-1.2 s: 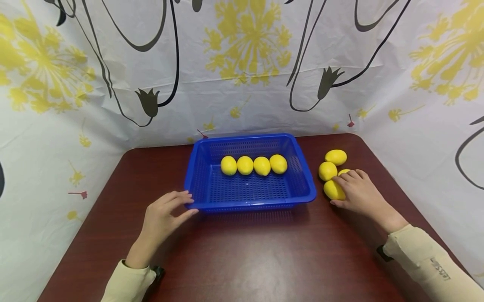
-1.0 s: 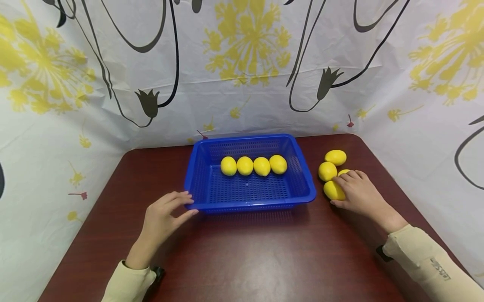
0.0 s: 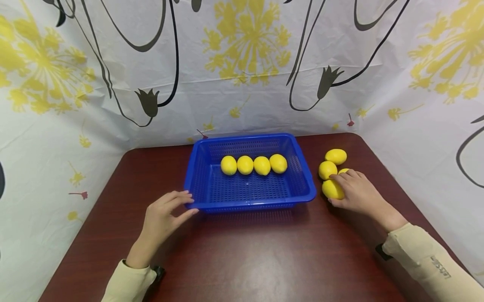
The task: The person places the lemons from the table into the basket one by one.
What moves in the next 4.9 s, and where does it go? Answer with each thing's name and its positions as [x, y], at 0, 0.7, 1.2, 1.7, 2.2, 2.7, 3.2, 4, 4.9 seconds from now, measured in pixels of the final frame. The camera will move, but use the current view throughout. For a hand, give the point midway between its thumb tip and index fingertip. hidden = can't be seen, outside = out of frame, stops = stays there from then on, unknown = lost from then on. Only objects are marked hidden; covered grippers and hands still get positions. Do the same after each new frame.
yellow lemon: [334, 190] [331, 186] [330, 173] [327, 159] [307, 154] [280, 154] [261, 151] [231, 149] [213, 148]
right hand: [335, 189] [334, 189] [335, 175] [330, 160] [310, 156] [283, 156] [263, 152] [232, 151] [215, 147]

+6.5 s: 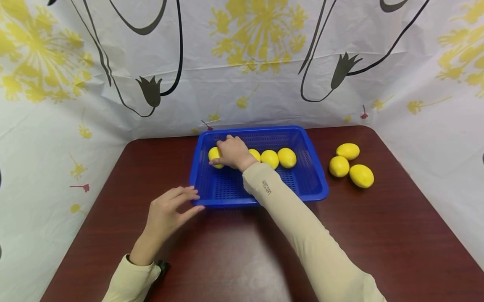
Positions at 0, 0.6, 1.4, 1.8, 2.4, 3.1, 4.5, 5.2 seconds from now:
right hand: [218, 153] [219, 158] [222, 164] [222, 165] [224, 164] [229, 146] [292, 141] [314, 134]

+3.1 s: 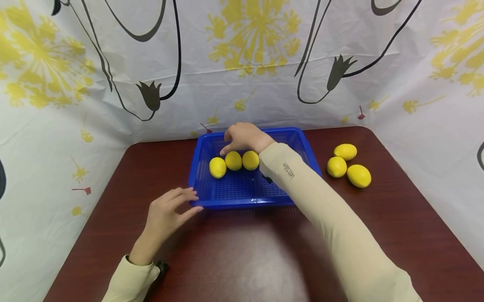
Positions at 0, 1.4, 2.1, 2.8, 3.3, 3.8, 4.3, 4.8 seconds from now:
right hand: [227, 147] [288, 141] [310, 134] [335, 145] [341, 156] [339, 167] [337, 167] [338, 171]

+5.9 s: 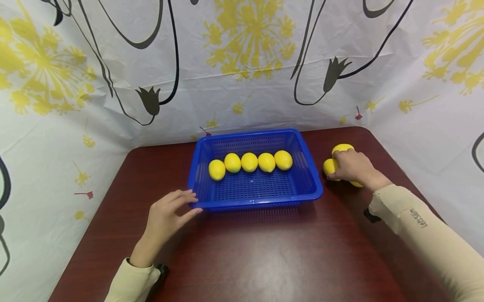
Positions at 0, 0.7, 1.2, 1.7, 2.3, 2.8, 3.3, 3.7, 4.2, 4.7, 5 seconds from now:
yellow lemon: [332, 169] [332, 167] [332, 157] [329, 148] [322, 144] [314, 139] [299, 140] [289, 142] [280, 144] [267, 144] [258, 142]
right hand: [335, 170] [334, 164] [334, 156] [332, 150] [325, 144] [317, 139] [301, 140] [293, 142] [283, 143] [269, 144] [260, 142]

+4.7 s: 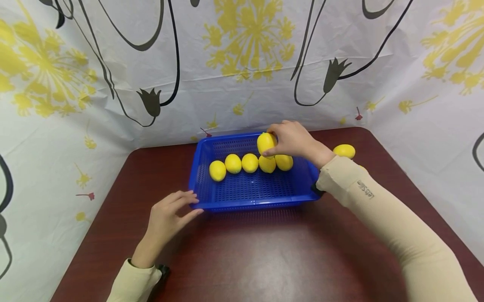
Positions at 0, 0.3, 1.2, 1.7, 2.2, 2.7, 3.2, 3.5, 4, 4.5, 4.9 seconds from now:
yellow lemon: [267, 144] [258, 143] [234, 159] [230, 165] [225, 171] [227, 180] [220, 185] [216, 187] stops
right hand: [269, 145] [260, 143] [236, 161] [231, 167] [227, 173] [230, 181] [223, 186] [218, 189] stops

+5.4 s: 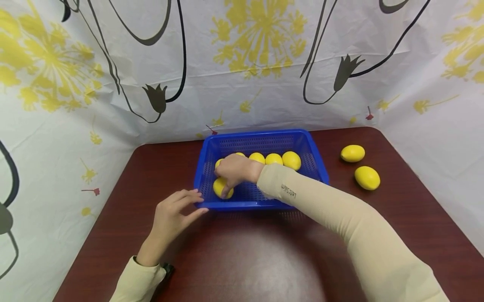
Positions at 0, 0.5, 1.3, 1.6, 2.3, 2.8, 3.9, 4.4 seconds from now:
right hand: [226, 188] [224, 179] [227, 160] [234, 162] [270, 155] [295, 147] [350, 140] [352, 145]

